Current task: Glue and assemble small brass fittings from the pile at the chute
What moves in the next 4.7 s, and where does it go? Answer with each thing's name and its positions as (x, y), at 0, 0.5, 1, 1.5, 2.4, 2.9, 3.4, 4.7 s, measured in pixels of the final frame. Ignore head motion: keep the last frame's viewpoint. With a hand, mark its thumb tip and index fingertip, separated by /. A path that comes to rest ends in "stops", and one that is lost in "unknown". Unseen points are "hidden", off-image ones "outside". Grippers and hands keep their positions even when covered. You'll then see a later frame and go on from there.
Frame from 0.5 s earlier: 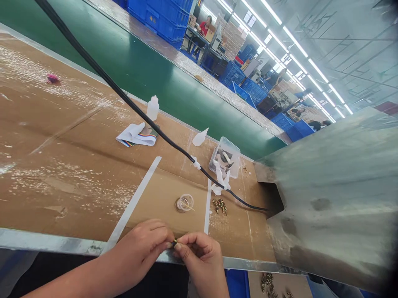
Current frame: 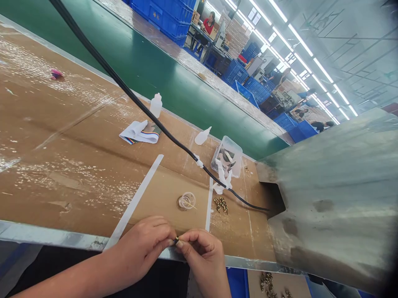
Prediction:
small brass and dark blue assembly: (176, 241) (176, 240) (176, 240) (176, 239) (176, 238) (178, 235) (177, 235) (179, 222)
left hand: (168, 236)/(171, 250) (168, 235)/(172, 249) (170, 236)/(172, 248) (170, 236)/(172, 247) (170, 235)/(172, 248) (174, 234)/(176, 242) (172, 235)/(175, 243) (183, 224)/(174, 244)
right hand: (178, 240)/(176, 246) (178, 241)/(176, 246) (178, 240)/(176, 245) (179, 240)/(177, 245) (179, 239)/(177, 245) (182, 237)/(180, 239) (181, 236)/(180, 239) (184, 225)/(177, 224)

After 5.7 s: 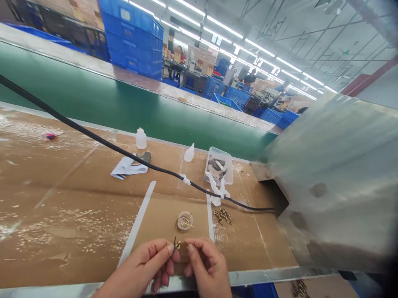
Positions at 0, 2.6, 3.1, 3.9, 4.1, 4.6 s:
small brass and dark blue assembly: (177, 244) (167, 182) stops
small dark blue part: hidden hidden hidden (184, 250) (181, 250) (176, 244)
left hand: (175, 242)/(173, 262) (154, 202)/(155, 193) (152, 195)/(153, 186) (181, 255)/(186, 249) (181, 256)/(183, 249) (175, 249)/(174, 243)

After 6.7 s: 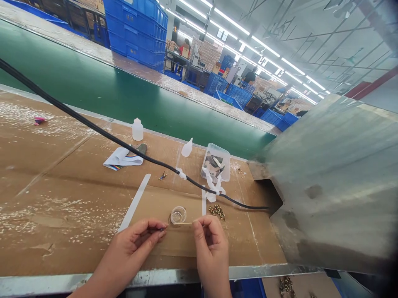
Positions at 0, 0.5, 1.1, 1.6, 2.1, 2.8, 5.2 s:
thin wooden glue stick: (183, 223) (173, 230) (170, 236) (183, 217) (185, 218) (173, 229) (182, 218)
right hand: (198, 221)/(193, 229) (187, 229)/(182, 238) (180, 241)/(174, 245) (194, 220)/(189, 224) (198, 219)/(194, 226) (187, 225)/(183, 234) (211, 213)/(208, 214)

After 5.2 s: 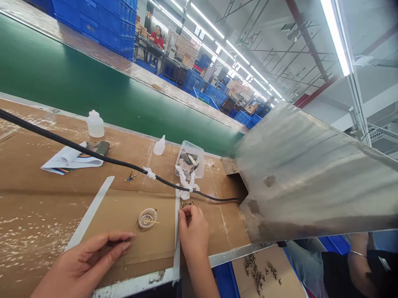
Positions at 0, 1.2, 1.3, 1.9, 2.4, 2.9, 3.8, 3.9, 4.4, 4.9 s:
small dark blue part: (129, 241) (134, 253) (134, 255) (133, 255) (134, 256) (134, 259) (132, 262) (133, 261) (135, 257) (135, 261)
small brass fitting: hidden (149, 249) (141, 253) (138, 252) (138, 253) (138, 256) (136, 260) (137, 259) stops
left hand: (126, 248)/(128, 237) (131, 258)/(139, 251) (130, 260)/(139, 254) (130, 259)/(137, 256) (129, 259)/(137, 257) (126, 261)/(133, 262) (126, 261)/(130, 270) (126, 260)/(131, 268) (128, 256)/(137, 262) (129, 260)/(135, 268)
right hand: (184, 212)/(182, 214) (154, 248)/(149, 245) (148, 253)/(140, 251) (143, 254)/(139, 253) (140, 254)/(140, 255) (139, 259)/(142, 262) (139, 260)/(138, 265) (140, 259)/(139, 264) (142, 256)/(144, 251) (141, 260)/(139, 269)

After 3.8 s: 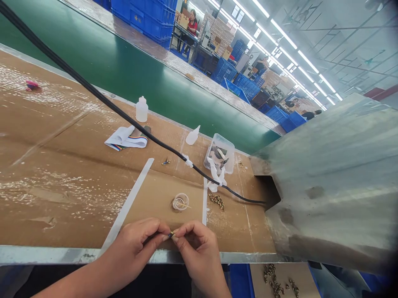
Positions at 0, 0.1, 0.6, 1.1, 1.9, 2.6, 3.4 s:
left hand: (166, 232)/(168, 241) (165, 232)/(169, 239) (167, 229)/(174, 236) (167, 233)/(172, 241) (165, 234)/(167, 247) stops
right hand: (175, 235)/(174, 239) (176, 234)/(175, 238) (178, 232)/(179, 228) (177, 235)/(174, 242) (175, 238)/(169, 246) stops

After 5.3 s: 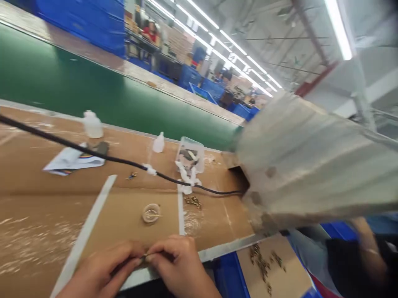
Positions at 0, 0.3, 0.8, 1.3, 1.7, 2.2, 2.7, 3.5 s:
left hand: (139, 262)/(142, 267) (140, 258)/(141, 269) (139, 259)/(142, 268) (139, 259)/(142, 268) (138, 259)/(142, 268) (141, 258)/(145, 263) (138, 260)/(143, 265) (140, 262)/(148, 260)

